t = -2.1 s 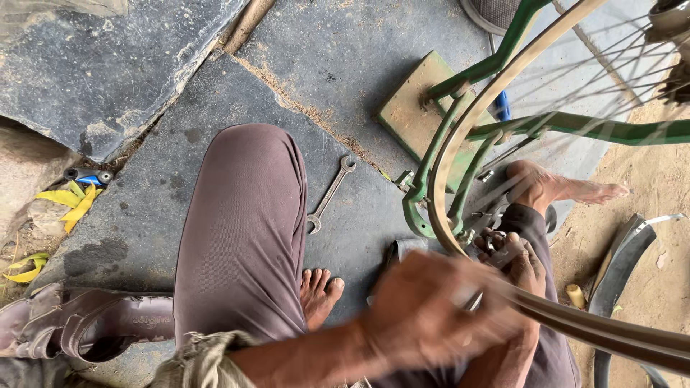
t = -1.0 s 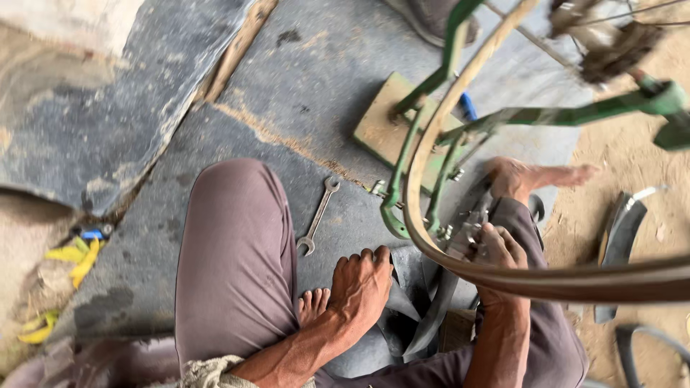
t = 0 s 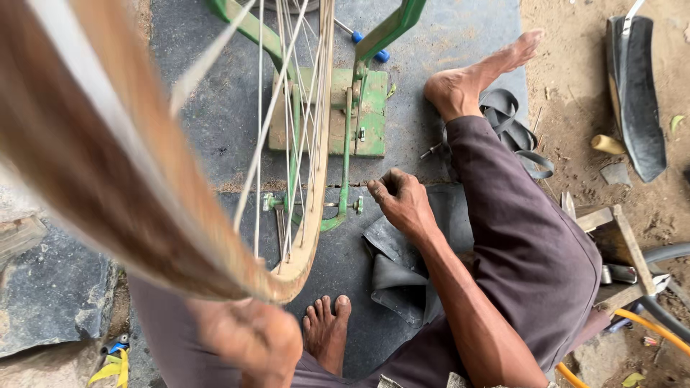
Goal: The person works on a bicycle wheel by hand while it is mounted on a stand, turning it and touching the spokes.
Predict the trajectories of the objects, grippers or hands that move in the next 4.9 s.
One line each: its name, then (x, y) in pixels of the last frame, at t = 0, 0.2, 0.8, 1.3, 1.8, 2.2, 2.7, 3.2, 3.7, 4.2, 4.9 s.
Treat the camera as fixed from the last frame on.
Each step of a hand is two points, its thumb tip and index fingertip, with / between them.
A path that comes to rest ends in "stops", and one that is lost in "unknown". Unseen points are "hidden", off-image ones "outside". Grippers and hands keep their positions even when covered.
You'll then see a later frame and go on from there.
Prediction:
rusty spoked bicycle wheel: (226, 151) (229, 165) (230, 174) (235, 159) (239, 167) (239, 168) (254, 162) (249, 164) (248, 162) (258, 153) (256, 160)
left hand: (298, 281)/(290, 273) (340, 287)/(327, 281) (334, 272)/(315, 260) (154, 305)/(183, 293) (294, 293)/(286, 280) (333, 276)/(315, 262) (322, 247)/(298, 228) (318, 245)/(296, 228) (319, 245)/(300, 230) (310, 277)/(277, 266) (302, 271)/(277, 261)
right hand: (370, 184)/(382, 193) (370, 184)/(382, 194) (371, 183)/(383, 193) (370, 185)/(382, 195) (367, 191)/(379, 199) (366, 193)/(377, 200) (364, 194)/(374, 202) (364, 195)/(373, 202) (364, 195)/(373, 202) (365, 193)/(375, 200) (376, 176)/(381, 178)

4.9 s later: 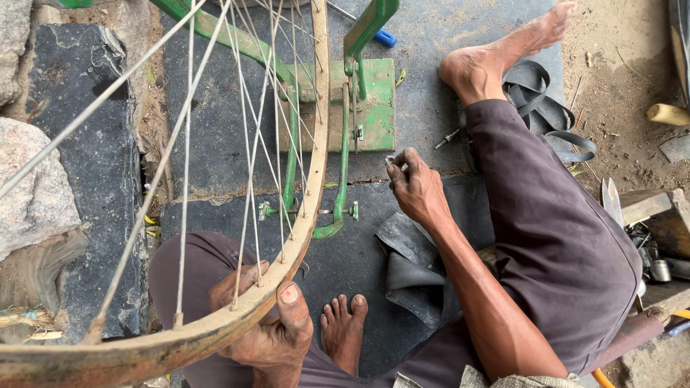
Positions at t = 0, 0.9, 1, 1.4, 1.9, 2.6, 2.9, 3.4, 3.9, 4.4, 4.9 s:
rusty spoked bicycle wheel: (243, 172) (226, 186) (221, 188) (225, 192) (221, 198) (218, 195) (217, 195) (216, 196) (215, 200) stops
small round metal spoke key: (395, 163) (330, 172) (332, 172) (314, 181) (307, 195) (304, 198) (303, 205) (308, 200) (298, 198) (304, 204) (300, 205)
left hand: (291, 279)/(271, 268) (296, 267)/(278, 260) (299, 263)/(281, 254) (307, 252)/(290, 241) (307, 252)/(288, 238) (310, 253)/(292, 241) stops
right hand: (389, 168)/(395, 169) (337, 167)/(330, 155) (337, 167)/(330, 155) (318, 176)/(314, 164) (311, 196)/(299, 183) (318, 210)/(298, 191) (317, 211)/(295, 196) (305, 191)/(299, 189) (302, 207)/(295, 190) (313, 203)/(302, 190) (315, 207)/(299, 198)

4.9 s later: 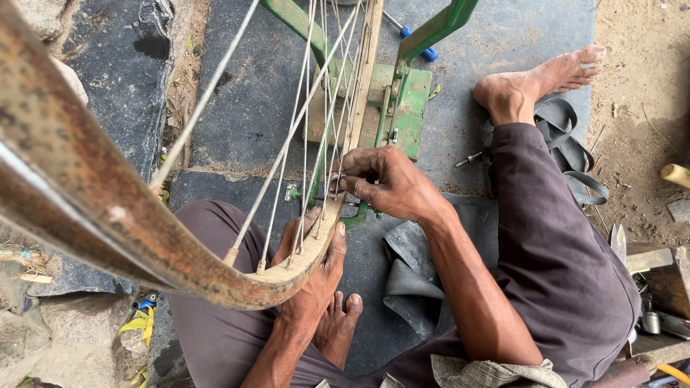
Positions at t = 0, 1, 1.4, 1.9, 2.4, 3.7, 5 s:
small round metal spoke key: (337, 184) (338, 179) (344, 180) (357, 159) (354, 158) (333, 181) (331, 188)
left hand: (341, 229)/(327, 217) (340, 225)/(325, 213) (336, 224)/(322, 211) (336, 233)/(318, 220) (341, 229)/(326, 220) (337, 227)/(320, 223) (322, 188)/(317, 168)
right hand: (351, 189)/(337, 177) (335, 178)/(350, 181) (348, 176)/(350, 177) (364, 154)/(358, 147) (359, 156)/(359, 144) (346, 188)/(342, 177) (352, 191)/(340, 176)

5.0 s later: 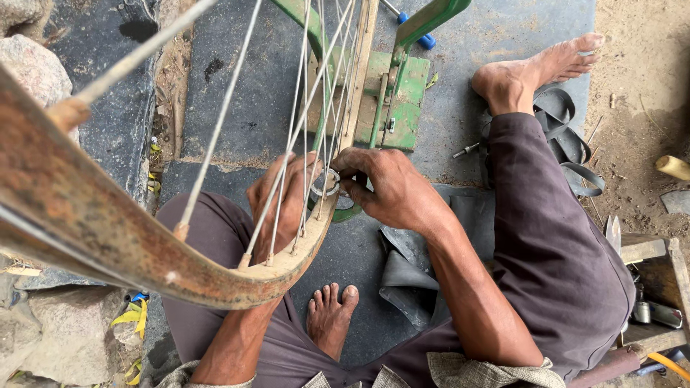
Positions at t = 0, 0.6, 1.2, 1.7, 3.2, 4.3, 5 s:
left hand: (316, 181)/(311, 161) (321, 196)/(304, 149) (298, 174)/(290, 166) (323, 214)/(301, 181) (319, 214)/(312, 198) (326, 205)/(320, 184) (320, 201)/(313, 182)
right hand: (348, 185)/(336, 169) (321, 166)/(340, 167) (324, 168)/(346, 180) (335, 171)/(343, 162) (341, 182)/(331, 166) (325, 169)/(342, 175) (334, 187)/(341, 172)

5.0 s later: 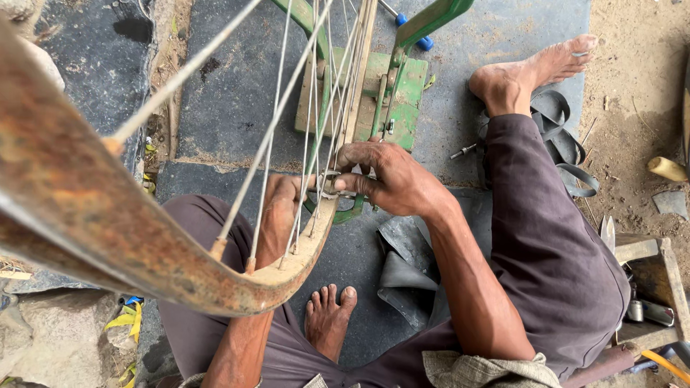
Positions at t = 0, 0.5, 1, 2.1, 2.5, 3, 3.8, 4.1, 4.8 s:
rusty spoked bicycle wheel: (257, 162) (255, 161) (253, 164) (252, 164) (252, 158) (251, 140) (267, 141) stops
small round metal spoke key: (330, 183) (328, 183) (330, 181) (331, 184) (331, 183) (361, 163) (378, 147) stops
left hand: (319, 202)/(312, 183) (301, 190)/(307, 186) (305, 197)/(307, 181) (317, 212)/(311, 188) (323, 212)/(310, 185) (317, 225)/(298, 186) (317, 262)/(302, 241) (357, 274)/(341, 248) (356, 262)/(343, 244)
right hand: (333, 188)/(339, 173) (341, 184)/(336, 164) (342, 181)/(336, 161) (343, 182)/(345, 168) (341, 184)/(341, 166) (361, 192)/(369, 183) (367, 160)/(382, 166) (368, 163)/(383, 169) (365, 166)/(381, 171)

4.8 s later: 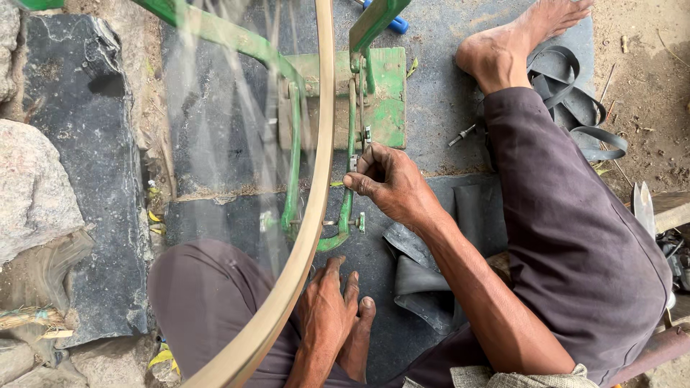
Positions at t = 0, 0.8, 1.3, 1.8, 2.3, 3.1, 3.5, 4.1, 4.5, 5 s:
rusty spoked bicycle wheel: (248, 172) (249, 178) (249, 181) (246, 182) (246, 182) (243, 183) (236, 192) (230, 194) stops
small round metal spoke key: (354, 164) (355, 167) (354, 168) (354, 166) (354, 166) (352, 164) (359, 149) (354, 142) (322, 167) (361, 150)
left hand: (355, 276)/(341, 258) (329, 262)/(295, 244) (327, 259)/(291, 235) (324, 257)/(296, 238) (320, 257)/(297, 236) (317, 263)/(301, 245) (249, 313)/(217, 296) (237, 321)/(202, 299) (300, 274)/(278, 264) (310, 240)/(291, 235)
right hand: (343, 181)/(362, 183) (344, 183)/(362, 186) (343, 184)/(362, 186) (342, 185)/(360, 186) (342, 184)/(360, 185) (344, 180)/(363, 180) (358, 163)/(366, 159) (351, 165)/(359, 155) (333, 177)/(329, 171) (349, 151)/(344, 144)

